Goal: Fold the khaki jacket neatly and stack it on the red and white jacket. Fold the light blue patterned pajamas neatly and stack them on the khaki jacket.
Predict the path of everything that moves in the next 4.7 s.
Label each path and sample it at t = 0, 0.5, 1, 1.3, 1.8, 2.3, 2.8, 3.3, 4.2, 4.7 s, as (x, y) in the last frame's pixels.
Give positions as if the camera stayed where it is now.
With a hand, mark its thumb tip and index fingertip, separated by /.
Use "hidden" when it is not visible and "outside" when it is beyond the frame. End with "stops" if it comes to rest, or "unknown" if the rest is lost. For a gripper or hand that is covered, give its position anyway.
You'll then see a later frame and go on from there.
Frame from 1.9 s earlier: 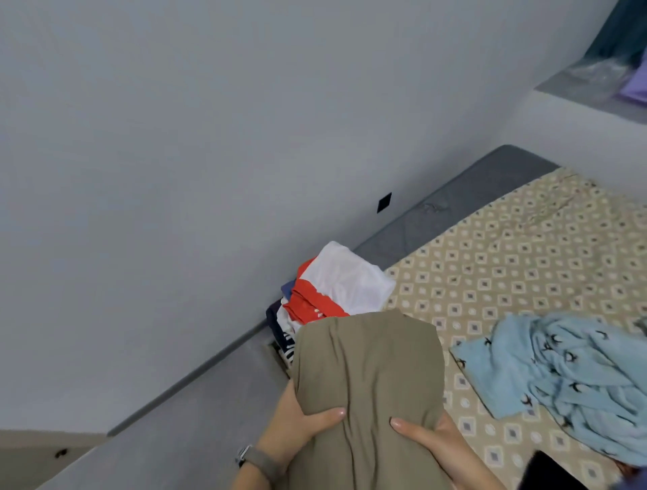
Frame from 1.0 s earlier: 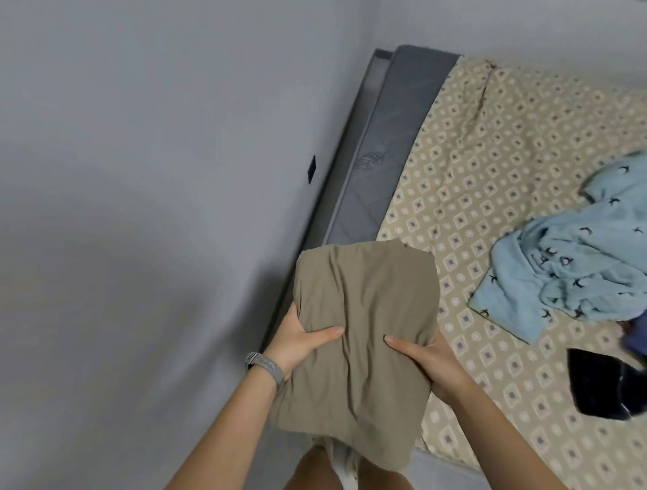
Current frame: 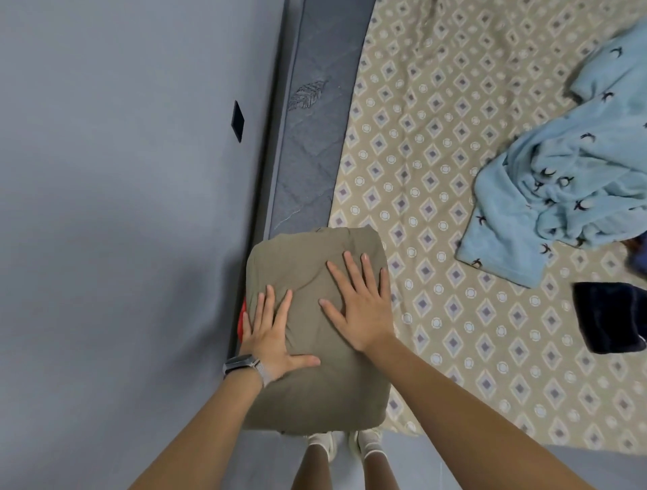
light blue patterned pajama top: (586, 190) (586, 190) (586, 190) (586, 190) (586, 190) (586, 190) (636, 183) outside outside outside
left hand: (324, 361)/(285, 286) (322, 368)/(279, 293) (309, 379)/(271, 303) (341, 293)/(338, 284) (526, 248)/(521, 247) (565, 258)/(554, 252) (563, 264)/(563, 259) outside outside unknown
right hand: (324, 297)/(332, 260) (323, 329)/(354, 271) (328, 360)/(351, 296) (446, 296)/(438, 291) (630, 249)/(638, 233) outside (631, 195)/(637, 213) outside unknown

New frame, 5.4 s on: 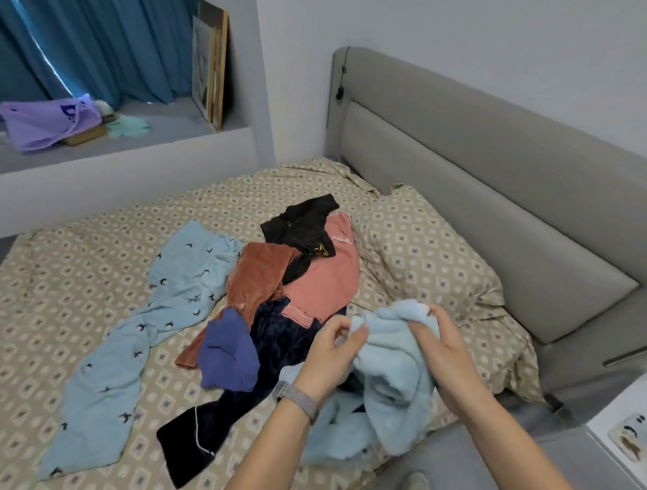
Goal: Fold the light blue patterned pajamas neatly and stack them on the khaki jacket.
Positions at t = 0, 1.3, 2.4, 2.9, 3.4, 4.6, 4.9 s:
light blue patterned pajama top: (376, 382) (366, 397) (425, 407) (392, 426) (397, 434) (401, 427) (379, 402)
left hand: (366, 326)/(363, 335) (337, 404)/(307, 396) (416, 375)/(362, 348) (365, 422)/(358, 411) (386, 447)/(378, 439) (346, 392)/(327, 386) (343, 379)/(318, 391)
right hand: (408, 319)/(404, 311) (351, 378)/(346, 351) (415, 343)/(407, 338) (414, 375)/(407, 351) (394, 412)/(390, 412) (404, 352)/(404, 342) (375, 345)/(372, 327)

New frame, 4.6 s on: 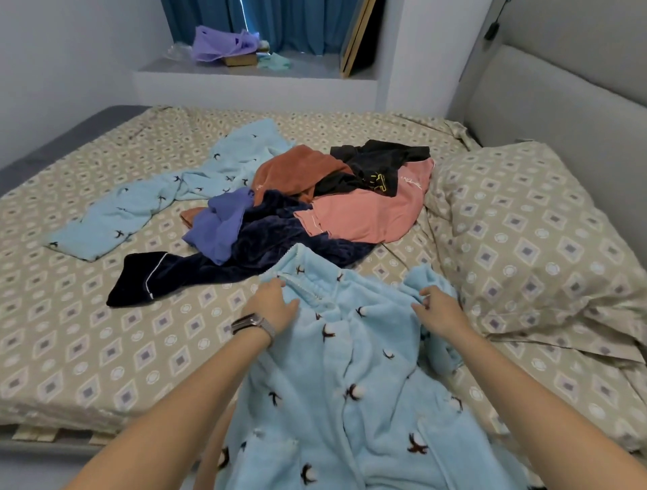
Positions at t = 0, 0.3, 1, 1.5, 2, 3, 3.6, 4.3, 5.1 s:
light blue patterned pajama top: (349, 389) (346, 354) (351, 233) (353, 268) (346, 281) (338, 332) (350, 328) (343, 325) (345, 340)
left hand: (299, 299)/(283, 283) (316, 301)/(288, 309) (334, 150)/(315, 144) (315, 242)/(286, 239) (222, 262)/(215, 274) (294, 420)/(269, 388) (302, 399)/(281, 379) (296, 374)/(281, 357) (326, 413)/(305, 419)
right hand: (411, 303)/(419, 295) (376, 284)/(387, 266) (398, 165)/(402, 173) (394, 243)/(416, 226) (458, 288)/(456, 262) (406, 409)/(416, 396) (407, 393)/(435, 379) (387, 374)/(411, 348) (395, 424)/(400, 412)

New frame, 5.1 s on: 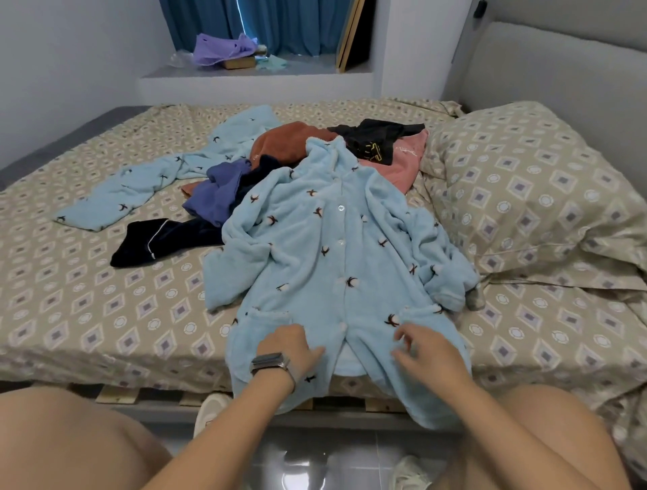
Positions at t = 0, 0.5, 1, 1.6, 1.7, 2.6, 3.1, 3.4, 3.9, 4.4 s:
light blue patterned pajama top: (339, 271) (339, 268) (338, 272) (343, 266) (342, 267) (337, 261) (335, 257) (338, 256) (339, 261) (339, 265)
left hand: (322, 343)/(302, 351) (327, 358)/(308, 358) (341, 349)/(322, 360) (319, 286)/(320, 288) (322, 286)/(322, 286) (363, 280)/(353, 284) (404, 280)/(385, 286) (381, 245)/(371, 258) (368, 273)/(365, 248) (363, 293)/(347, 292)
right hand: (391, 349)/(397, 338) (369, 354)/(372, 352) (343, 373)/(342, 369) (437, 250)/(457, 235) (445, 256)/(483, 258) (354, 278)/(351, 277) (374, 244)/(369, 246) (391, 255)/(367, 245) (369, 266)/(360, 282) (386, 300)/(396, 285)

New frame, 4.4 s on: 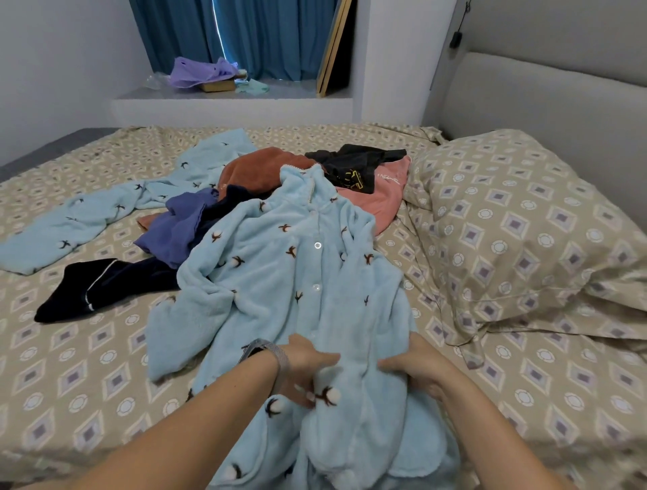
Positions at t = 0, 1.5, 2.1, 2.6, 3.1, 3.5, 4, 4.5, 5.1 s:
light blue patterned pajama top: (313, 321) (318, 290) (312, 309) (317, 323) (317, 327) (313, 332) (314, 329) (314, 333) (310, 323)
left hand: (341, 359)/(323, 356) (348, 214)/(343, 223) (364, 267)/(352, 268) (359, 350)/(345, 351) (351, 393)/(341, 414) (370, 412)/(350, 422) (372, 411)/(360, 411) (337, 400)/(330, 408) (195, 334)/(155, 307)
right hand: (371, 367)/(382, 340) (390, 263)/(389, 259) (380, 285)/(383, 275) (378, 361)/(410, 367) (426, 359)/(429, 373) (423, 421)/(439, 393) (424, 432)/(434, 401) (429, 396)/(411, 361) (398, 354)/(387, 339)

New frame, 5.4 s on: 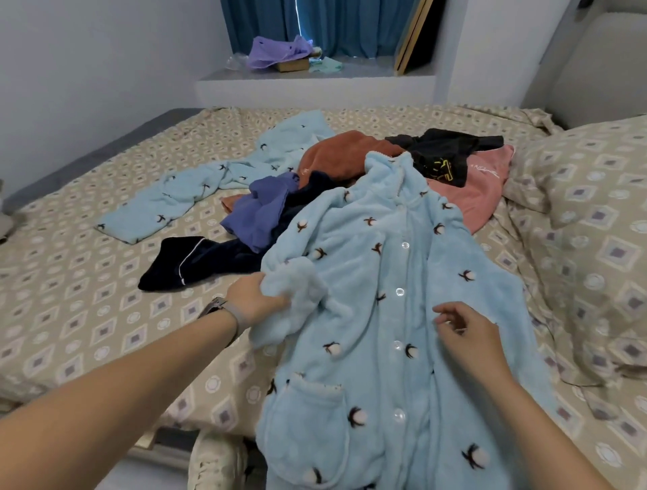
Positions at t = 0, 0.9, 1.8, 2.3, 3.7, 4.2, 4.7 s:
light blue patterned pajama top: (396, 328) (402, 335) (387, 325) (396, 327) (394, 332) (398, 312) (404, 290)
left hand: (293, 298)/(279, 291) (336, 286)/(324, 300) (322, 286)/(324, 275) (300, 261)/(294, 273) (290, 330)/(285, 331) (349, 242)/(327, 234) (378, 202)/(358, 197)
right hand: (443, 328)/(432, 316) (334, 428)/(326, 401) (324, 209)/(346, 227) (373, 215)/(379, 225) (337, 375)/(361, 331) (413, 243)/(422, 244) (420, 198)/(441, 181)

